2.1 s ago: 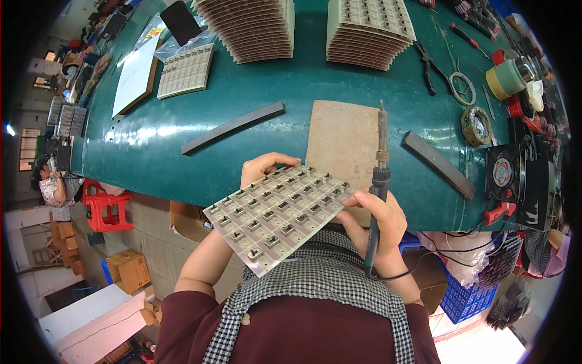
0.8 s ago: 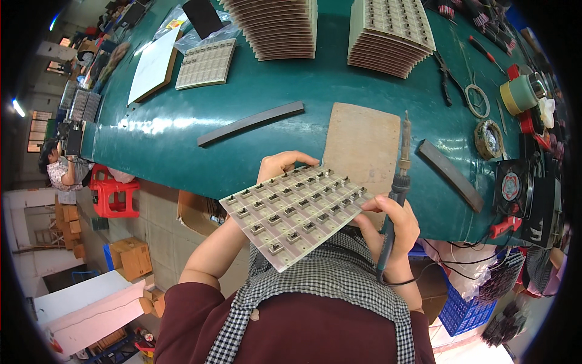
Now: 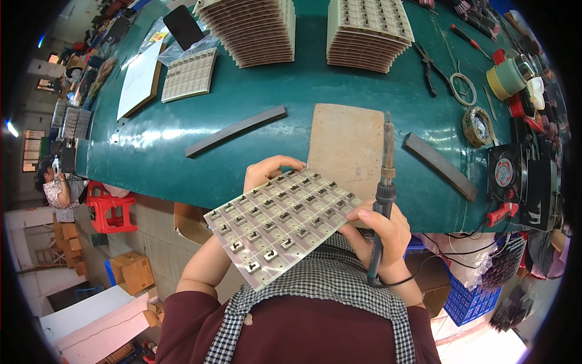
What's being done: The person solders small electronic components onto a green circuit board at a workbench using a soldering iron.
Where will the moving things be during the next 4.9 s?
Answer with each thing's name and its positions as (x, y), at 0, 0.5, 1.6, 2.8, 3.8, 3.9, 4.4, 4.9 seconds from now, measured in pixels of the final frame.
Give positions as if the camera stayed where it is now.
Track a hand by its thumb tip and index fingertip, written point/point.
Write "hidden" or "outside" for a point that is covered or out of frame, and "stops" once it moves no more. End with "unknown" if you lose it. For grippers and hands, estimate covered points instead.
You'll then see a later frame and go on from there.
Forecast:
circuit board panel: (281, 222) (298, 198) (342, 172) (342, 171) (341, 171) (343, 170) (343, 169) (347, 165)
soldering iron: (384, 200) (415, 196) (388, 259) (390, 258) (388, 257) (389, 257) (408, 257) (424, 195)
left hand: (299, 189)/(299, 165) (300, 205)/(303, 194) (336, 228)/(340, 230) (336, 229)/(342, 229) (336, 228)/(339, 231) (336, 228)/(339, 231) (335, 227)/(340, 230) (335, 226)/(339, 226)
right hand: (338, 223)/(357, 209) (373, 209)/(396, 195) (400, 264)/(394, 254) (397, 257)/(392, 248) (393, 260)/(389, 247) (396, 260)/(392, 248) (430, 273)/(418, 247) (398, 193)/(415, 176)

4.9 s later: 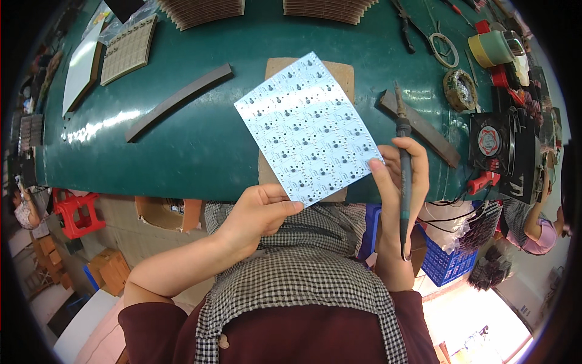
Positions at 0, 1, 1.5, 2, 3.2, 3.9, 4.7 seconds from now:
circuit board panel: (308, 130) (253, 262) (257, 257) (328, 134) (306, 123) stops
soldering iron: (405, 164) (400, 207) (410, 198) (409, 197) (402, 186) (403, 196) (410, 194)
left hand: (299, 204)/(305, 202) (278, 192)/(277, 174) (282, 192)/(278, 172) (278, 195)/(276, 189) (251, 190)/(277, 193) (335, 238)/(357, 204) (321, 162)/(322, 156)
right hand: (373, 161)/(393, 141) (345, 254)/(384, 239) (356, 235)/(396, 217) (368, 208)/(401, 187) (377, 193)/(384, 181) (347, 225)/(378, 217) (416, 193)/(412, 186)

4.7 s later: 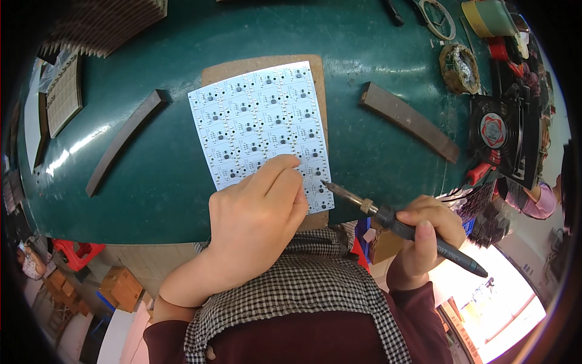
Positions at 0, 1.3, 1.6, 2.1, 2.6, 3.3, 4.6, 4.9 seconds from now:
soldering iron: (400, 226) (399, 206) (450, 188) (477, 152) (403, 172) (406, 148) (388, 169) (390, 166)
short piece of solder wire: (309, 179) (306, 166) hidden hidden hidden hidden (292, 112) (292, 108)
left hand: (290, 190)/(289, 186) (292, 181)/(288, 178) (288, 183)/(286, 179) (295, 192)/(296, 184) (295, 212)/(295, 209) (247, 131)/(243, 125) (272, 122)/(270, 114) (281, 117)/(274, 114)
right hand: (408, 225)/(403, 213) (418, 215)/(398, 191) (471, 204)/(456, 173) (462, 159)/(479, 141) (404, 240)/(409, 171) (444, 211)/(420, 139) (414, 184)/(393, 153) (397, 175)/(388, 149)

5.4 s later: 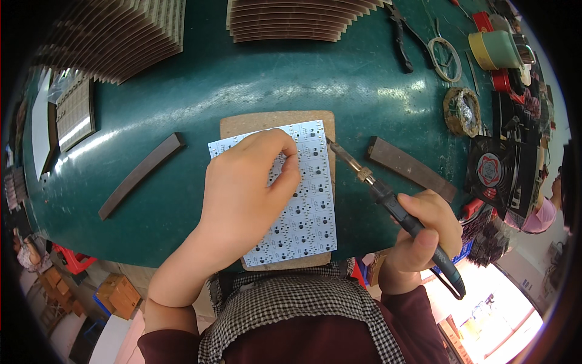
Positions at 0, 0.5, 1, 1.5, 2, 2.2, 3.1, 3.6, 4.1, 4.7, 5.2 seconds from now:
circuit board panel: (278, 195) (278, 195) (279, 196) (279, 195) (282, 199) (283, 199) (286, 213) (285, 209) (283, 213) (282, 219) (279, 215)
soldering iron: (398, 211) (414, 187) (383, 199) (381, 203) (385, 210) (390, 212) (396, 225) (397, 227) (395, 227) (392, 227) (392, 222)
short piece of solder wire: (261, 161) (219, 172) hidden hidden hidden hidden hidden hidden hidden hidden hidden
left hand: (286, 163)/(286, 158) (209, 184)/(207, 183) (227, 203)/(225, 200) (227, 205)/(228, 195) (229, 206)/(227, 193) (227, 211)/(226, 197) (227, 222)/(225, 206) (219, 212)/(221, 197) (216, 210)/(219, 195) (216, 208)/(222, 195) (216, 214)/(219, 198)
right hand: (417, 237)/(403, 198) (402, 217)/(412, 186) (345, 209)/(355, 208) (341, 212)/(354, 206) (346, 215)/(363, 208) (348, 217)/(368, 211) (353, 232)/(377, 225) (348, 238)/(375, 227) (348, 236)/(375, 224) (346, 232)/(372, 216) (348, 228)/(372, 214)

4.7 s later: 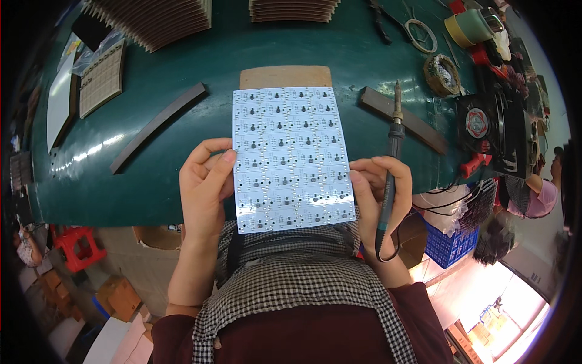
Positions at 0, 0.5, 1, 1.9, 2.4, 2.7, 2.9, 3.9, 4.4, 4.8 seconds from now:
circuit board panel: (292, 157) (289, 152) (291, 151) (291, 146) (294, 146) (294, 146) (294, 146) (297, 146) (297, 149) (301, 150)
left hand: (230, 152)/(236, 144) (231, 154)/(234, 143) (231, 152)/(235, 141) (234, 155)/(235, 141) (238, 156)/(240, 141) (238, 156)/(239, 141) (238, 157)/(239, 142) (237, 166)/(237, 151) stops

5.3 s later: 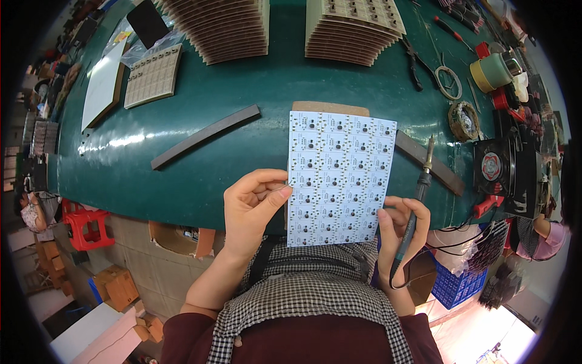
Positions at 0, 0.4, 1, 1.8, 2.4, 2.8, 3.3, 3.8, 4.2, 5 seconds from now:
circuit board panel: (339, 180) (336, 181) (335, 184) (336, 220) (320, 177) (324, 176) (332, 212) (318, 218) (310, 218) (302, 220)
soldering iron: (416, 204) (415, 202) (414, 202) (403, 166) (431, 138) (389, 178) (415, 198) (412, 207) (412, 204) (406, 201)
left hand: (286, 189)/(287, 175) (285, 189)/(285, 174) (287, 189)/(286, 178) (282, 184)/(284, 165) (276, 204)/(281, 206) (279, 181)/(280, 179) (275, 200)/(280, 198) (268, 200)/(268, 198) (275, 205)/(268, 186) (270, 208)/(268, 186)
right hand: (381, 212)/(404, 198) (380, 211)/(402, 196) (381, 211)/(401, 195) (386, 184)/(386, 177) (402, 160)/(410, 141) (364, 187)/(374, 176) (376, 207)/(393, 204) (368, 218)/(384, 218) (360, 219)/(381, 216) (352, 224)/(372, 222)

